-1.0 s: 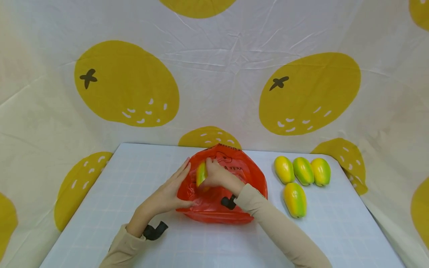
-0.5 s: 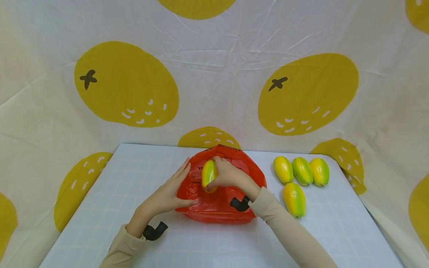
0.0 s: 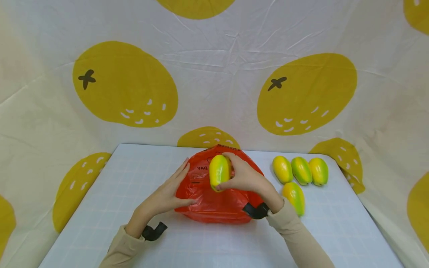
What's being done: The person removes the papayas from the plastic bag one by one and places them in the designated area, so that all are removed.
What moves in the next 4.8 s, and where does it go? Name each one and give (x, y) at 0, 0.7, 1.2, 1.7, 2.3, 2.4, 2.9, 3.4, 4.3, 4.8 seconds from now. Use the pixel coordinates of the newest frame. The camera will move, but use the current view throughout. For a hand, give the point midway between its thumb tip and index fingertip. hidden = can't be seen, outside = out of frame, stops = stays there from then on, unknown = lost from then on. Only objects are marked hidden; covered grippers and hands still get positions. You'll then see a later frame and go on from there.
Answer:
yellow-green papaya: (220, 173) (230, 171) (252, 175) (277, 176) (304, 176) (309, 176) (323, 180) (322, 189) (315, 199) (314, 198)
right hand: (218, 171) (231, 172) (257, 176) (283, 180) (312, 181) (316, 181) (330, 183) (327, 192) (317, 200) (316, 199)

